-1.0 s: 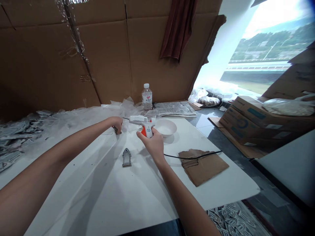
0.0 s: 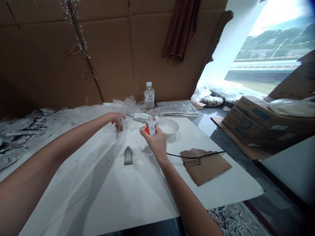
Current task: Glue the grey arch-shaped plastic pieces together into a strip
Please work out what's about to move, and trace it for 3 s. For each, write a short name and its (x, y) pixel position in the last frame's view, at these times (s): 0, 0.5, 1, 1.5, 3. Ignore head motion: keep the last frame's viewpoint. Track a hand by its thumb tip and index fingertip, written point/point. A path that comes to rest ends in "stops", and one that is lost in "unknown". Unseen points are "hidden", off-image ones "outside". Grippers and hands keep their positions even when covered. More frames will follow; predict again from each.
grey arch-shaped plastic piece: (128, 156) (127, 155) (124, 140) (116, 118) (118, 120)
left hand: (121, 130)/(125, 119) (125, 159)/(129, 143) (124, 148)/(127, 134) (117, 125)/(120, 114) (111, 122)/(112, 111)

